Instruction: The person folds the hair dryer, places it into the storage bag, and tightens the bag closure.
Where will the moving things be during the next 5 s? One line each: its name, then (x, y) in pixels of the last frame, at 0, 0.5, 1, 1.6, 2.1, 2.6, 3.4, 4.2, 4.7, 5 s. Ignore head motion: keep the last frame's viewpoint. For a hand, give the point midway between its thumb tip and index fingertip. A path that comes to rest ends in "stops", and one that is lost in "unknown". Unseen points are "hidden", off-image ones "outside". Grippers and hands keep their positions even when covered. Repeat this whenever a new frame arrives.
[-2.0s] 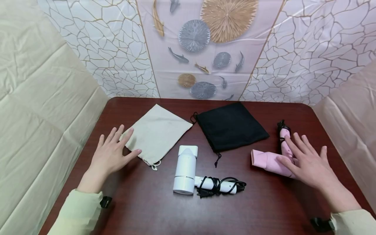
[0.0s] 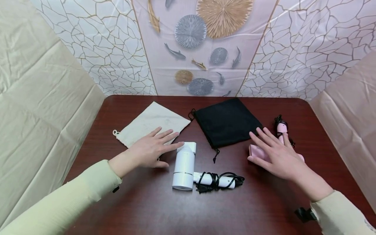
white folding hair dryer: (190, 172) (190, 172) (190, 172) (191, 172) (190, 174) (192, 178) (192, 181) (195, 165) (197, 160) (199, 161)
left hand: (179, 155) (184, 159) (191, 165) (189, 169) (188, 175) (189, 181) (192, 185) (194, 170) (196, 164) (199, 167)
right hand: (253, 146) (247, 150) (239, 153) (235, 155) (238, 156) (239, 158) (240, 159) (232, 145) (226, 136) (224, 132)

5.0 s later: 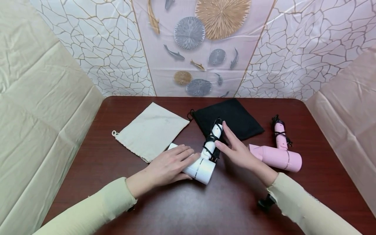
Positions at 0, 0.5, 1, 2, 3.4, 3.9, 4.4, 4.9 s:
right hand: (223, 132) (219, 130) (215, 129) (210, 133) (200, 132) (199, 133) (195, 137) (196, 135)

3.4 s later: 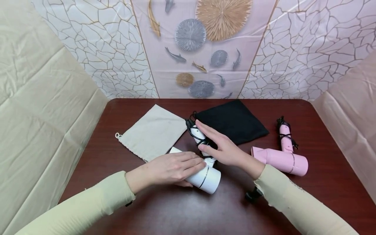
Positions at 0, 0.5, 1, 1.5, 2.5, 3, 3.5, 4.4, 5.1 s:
left hand: (202, 173) (203, 174) (202, 172) (204, 168) (206, 168) (207, 169) (195, 162) (150, 143) (142, 155)
right hand: (202, 134) (200, 135) (196, 139) (197, 137) (219, 153) (224, 158) (223, 161) (211, 174) (207, 176)

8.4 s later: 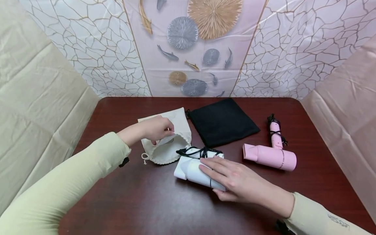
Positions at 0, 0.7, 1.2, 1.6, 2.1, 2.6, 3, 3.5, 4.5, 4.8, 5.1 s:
white folding hair dryer: (201, 169) (215, 164) (200, 165) (196, 159) (190, 154) (186, 157) (184, 156) (182, 157) stops
beige drawstring bag: (166, 134) (165, 133) (165, 135) (164, 136) (162, 140) (163, 141) (164, 142) (165, 144) stops
left hand: (176, 136) (179, 137) (182, 138) (183, 138) (183, 139) (185, 138) (187, 139) (188, 141) stops
right hand: (211, 177) (224, 172) (209, 172) (205, 166) (199, 162) (194, 166) (192, 165) (188, 166) (197, 170) stops

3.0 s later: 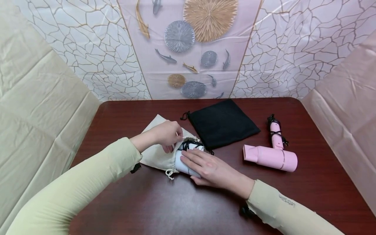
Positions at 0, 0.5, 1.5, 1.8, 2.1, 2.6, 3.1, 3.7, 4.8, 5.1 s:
white folding hair dryer: (183, 158) (181, 159) (183, 160) (183, 160) (181, 160) (175, 160) (175, 159) (173, 158) stops
left hand: (185, 141) (187, 143) (186, 144) (186, 144) (185, 144) (185, 142) (184, 141) (184, 144) (186, 148) (186, 148)
right hand: (191, 167) (188, 168) (197, 172) (197, 170) (195, 170) (190, 168) (190, 167) (187, 166) (196, 152) (193, 149)

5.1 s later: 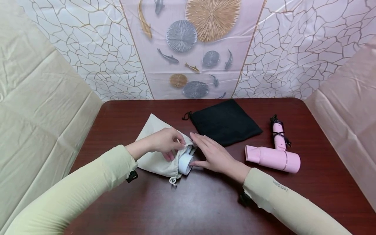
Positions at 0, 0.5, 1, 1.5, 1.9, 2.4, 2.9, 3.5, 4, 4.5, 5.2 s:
white folding hair dryer: (175, 155) (173, 156) (173, 156) (172, 154) (169, 152) (163, 147) hidden hidden (159, 146) stops
beige drawstring bag: (160, 146) (158, 145) (157, 145) (158, 145) (159, 144) (160, 142) (160, 141) (160, 140) stops
left hand: (188, 148) (185, 149) (187, 151) (190, 157) (184, 155) (175, 152) (169, 158) (154, 171) (153, 166) (151, 165) (135, 159)
right hand: (194, 149) (193, 149) (195, 145) (195, 142) (196, 140) (197, 140) (195, 145) (196, 150) stops

